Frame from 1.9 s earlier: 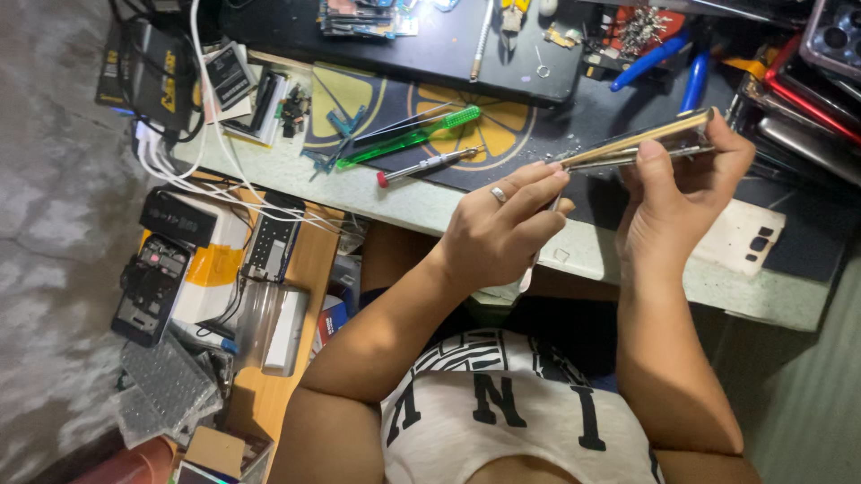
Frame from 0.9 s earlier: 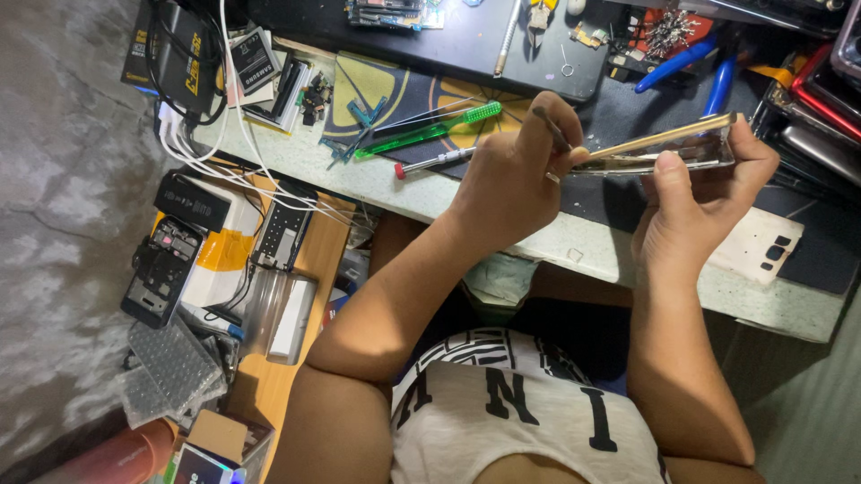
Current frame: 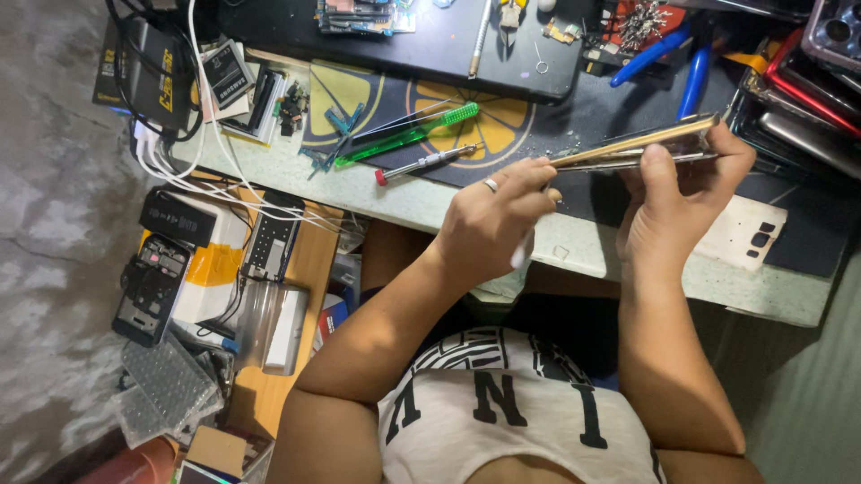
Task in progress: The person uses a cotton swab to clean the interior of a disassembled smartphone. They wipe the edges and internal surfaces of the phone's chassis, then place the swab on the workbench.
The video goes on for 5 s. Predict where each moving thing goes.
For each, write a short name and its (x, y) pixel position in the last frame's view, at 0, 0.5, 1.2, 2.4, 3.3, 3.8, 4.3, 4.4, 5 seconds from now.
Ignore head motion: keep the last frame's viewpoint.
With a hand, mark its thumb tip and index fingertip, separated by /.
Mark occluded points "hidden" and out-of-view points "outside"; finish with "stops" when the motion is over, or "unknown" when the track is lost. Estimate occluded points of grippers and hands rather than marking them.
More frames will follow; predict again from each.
gold-edged phone chassis: (632, 142) (635, 136) (613, 141) (590, 128) (585, 136) (584, 134) (570, 138) (570, 141) (566, 144)
phone screen panel with orange flex cable: (635, 163) (638, 164) (618, 161) (594, 146) (589, 163) (583, 167) (578, 166) (577, 169) (572, 176)
thin metal pry tool: (526, 239) (529, 144) (523, 164) (510, 150) (485, 121) (457, 170) (432, 215) (438, 200) (425, 171)
left hand: (535, 202)/(548, 189) (548, 156)/(538, 137) (537, 164)/(530, 147) (528, 157)/(516, 139) (514, 145)/(500, 119) (520, 150)/(496, 129) (479, 194)/(456, 194) (477, 189)/(455, 185) (479, 175)/(454, 165)
right hand: (654, 152)/(703, 135) (655, 154)/(705, 134) (635, 146)/(679, 129) (613, 170)/(629, 150) (534, 183)/(541, 171) (554, 187)/(542, 177) (530, 184)/(543, 175) (528, 184)/(542, 175) (533, 190)/(543, 187)

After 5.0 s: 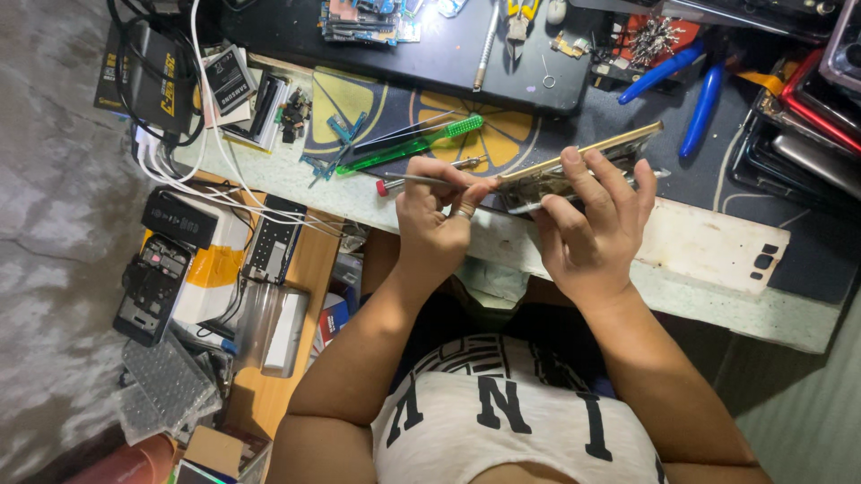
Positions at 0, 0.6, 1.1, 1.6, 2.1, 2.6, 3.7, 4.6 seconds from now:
gold-edged phone chassis: (576, 159) (577, 162) (581, 162) (584, 169) (571, 139) (571, 137) (575, 140) (530, 179)
phone screen panel with orange flex cable: (581, 191) (585, 197) (589, 197) (575, 193) (580, 198) (592, 207) (603, 215) (664, 222)
thin metal pry tool: (430, 181) (421, 207) (438, 188) (505, 216) (479, 152) (485, 131) (490, 135) (446, 144)
left hand: (485, 187)/(460, 176) (475, 201)/(449, 193) (466, 176)/(473, 162) (525, 213)/(511, 181) (505, 142)/(496, 139) (507, 125)/(489, 135) (514, 131)/(496, 135) (470, 151)/(458, 157)
right hand: (540, 203)/(551, 201) (545, 212)/(553, 214) (548, 209)/(557, 211) (563, 214)/(550, 207) (557, 240)/(549, 231) (571, 252)/(563, 241) (596, 233)/(623, 241) (700, 217)/(702, 191)

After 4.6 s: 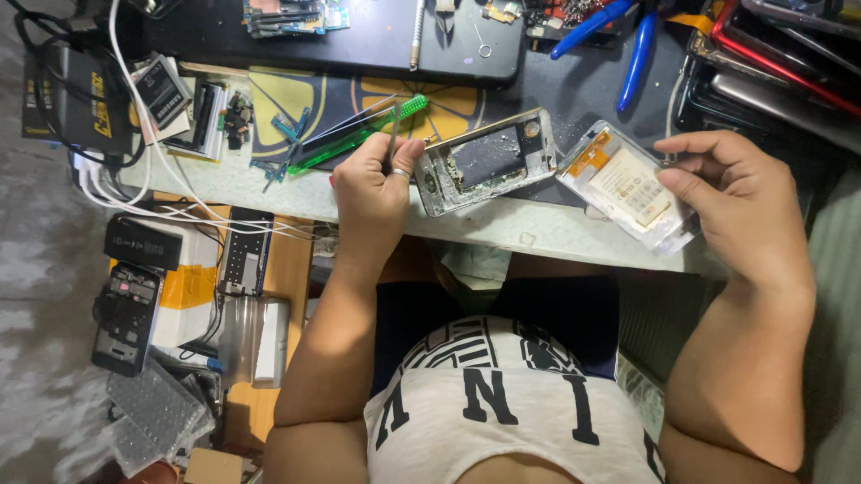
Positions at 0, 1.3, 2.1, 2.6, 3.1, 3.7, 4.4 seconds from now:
gold-edged phone chassis: (484, 161) (484, 164) (482, 160) (485, 161) (487, 166) (496, 155) (509, 144)
phone screen panel with orange flex cable: (630, 187) (630, 150) (630, 150) (628, 160) (627, 172) (636, 179) (644, 186)
thin metal pry tool: (393, 137) (398, 140) (394, 129) (402, 124) (409, 128) (411, 115) (414, 90)
left hand: (417, 140)/(407, 148) (420, 141)/(411, 159) (415, 133)/(408, 142) (418, 133)/(411, 144) (423, 138)/(414, 145) (427, 123)/(421, 126) (435, 92)/(423, 105)
right hand: (664, 177)/(663, 150) (564, 206)/(587, 150) (576, 190)/(593, 142) (578, 192)/(602, 145) (584, 202)/(611, 153) (591, 201)/(625, 160) (601, 205)/(639, 169)

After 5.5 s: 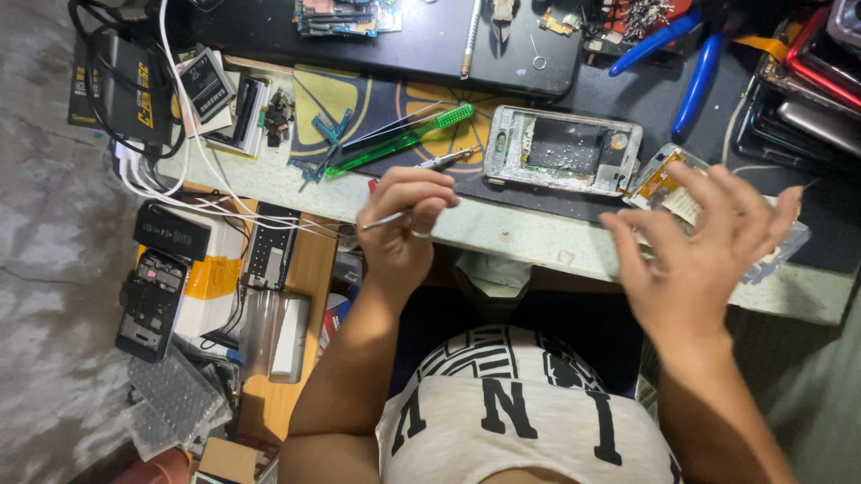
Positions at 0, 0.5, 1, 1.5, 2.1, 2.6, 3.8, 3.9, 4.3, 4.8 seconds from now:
phone screen panel with orange flex cable: (713, 212) (713, 212) (713, 212) (713, 212) (713, 212) (713, 212) (682, 208) (682, 208) (686, 207) (688, 208)
thin metal pry tool: (404, 214) (452, 218) (517, 232) (505, 219) (517, 225) (504, 211) (580, 241) (588, 242) (579, 243) (587, 257)
left hand: (441, 198)/(447, 193) (484, 213)/(475, 205) (541, 231)/(542, 215) (526, 225)/(528, 210) (538, 226)/(539, 212) (520, 222)/(523, 209) (569, 248)/(600, 227) (584, 264)/(601, 245) (562, 254)/(594, 238) (588, 267)/(589, 261)
right hand: (607, 229)/(632, 237) (613, 222)/(627, 223) (613, 215)/(621, 218) (614, 216)/(619, 217) (614, 213)/(621, 214) (614, 213)/(621, 217) (631, 223)/(665, 190) (631, 222)/(665, 191) (637, 221)/(670, 192) (640, 224)/(662, 183)

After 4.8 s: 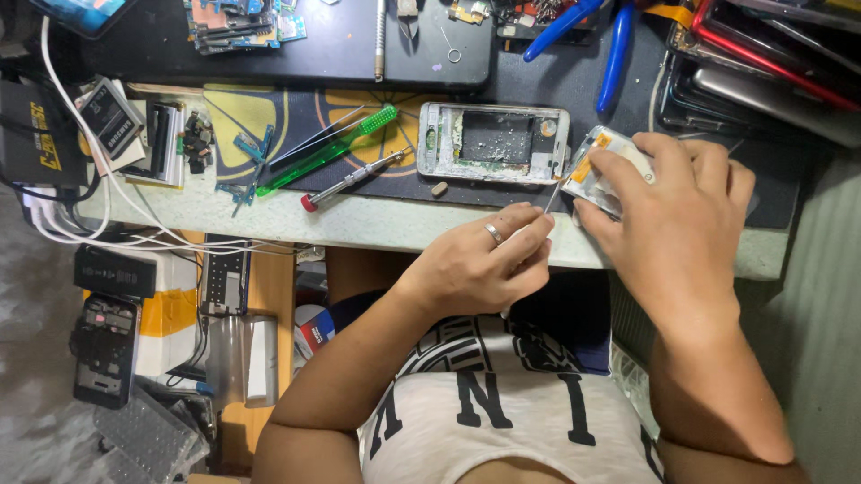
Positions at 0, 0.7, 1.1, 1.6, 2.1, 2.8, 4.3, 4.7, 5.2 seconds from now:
phone screen panel with orange flex cable: (627, 184) (625, 184) (628, 184) (637, 187) (636, 187) (663, 196) hidden (600, 393) (673, 460)
thin metal pry tool: (533, 246) (517, 219) (512, 207) (474, 210) (522, 229) (467, 223) (441, 216) (473, 213) (470, 205)
white phone back cover: hidden (662, 198) (662, 198) (662, 198) (662, 198) (662, 198) hidden (578, 376) (662, 411)
left hand: (535, 255)/(535, 250) (512, 220)/(534, 211) (509, 209)/(528, 197) (481, 215)/(494, 208) (517, 229)/(537, 216) (490, 213)/(494, 206) (472, 196)/(482, 186) (493, 206)/(490, 199) (491, 201)/(486, 196)
right hand: (583, 206)/(597, 162) (580, 212)/(597, 171) (581, 216)/(598, 176) (587, 220)/(607, 165) (584, 221)/(598, 166) (684, 171)/(658, 149) (618, 430)/(641, 397) (594, 399)/(591, 366) (648, 423)/(649, 411)

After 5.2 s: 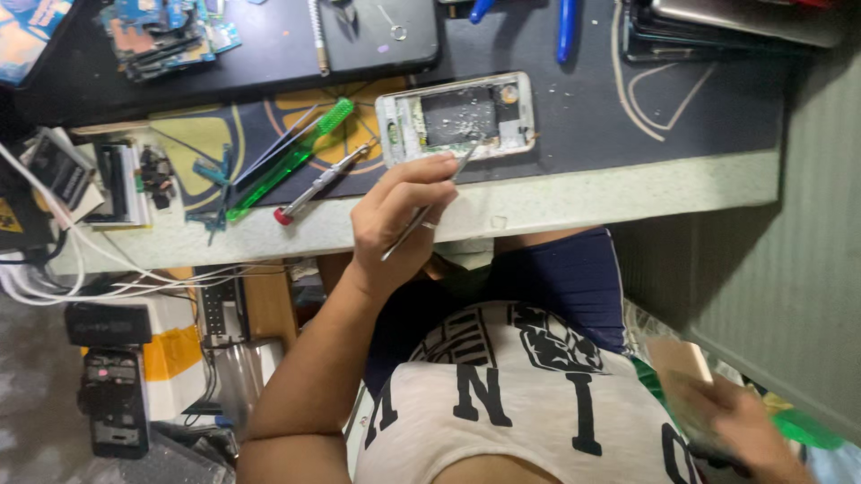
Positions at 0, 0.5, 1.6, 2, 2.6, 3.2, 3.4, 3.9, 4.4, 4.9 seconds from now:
gold-edged phone chassis: (455, 120) (455, 120) (455, 120) (455, 120) (439, 136) (449, 148) stops
thin metal pry tool: (430, 202) (424, 221) (436, 205) (360, 258) (298, 229) (324, 236) (324, 240) (323, 252) (372, 259) (413, 247)
left hand: (453, 192)/(444, 190) (452, 199)/(443, 197) (441, 228)/(452, 207) (385, 215)/(374, 201) (322, 212)/(323, 198) (346, 210)/(342, 205) (347, 212)/(340, 207) (354, 217)/(343, 211) (396, 232)/(375, 223) (431, 223)/(405, 214)
right hand: (670, 381)/(670, 367) (627, 357)/(630, 353) (532, 306)/(531, 317) (596, 273)/(599, 289) (489, 187)/(472, 97) (490, 189)/(499, 116) (482, 188)/(510, 107) (485, 193)/(529, 100) (483, 196)/(510, 119) (480, 199)/(509, 131)

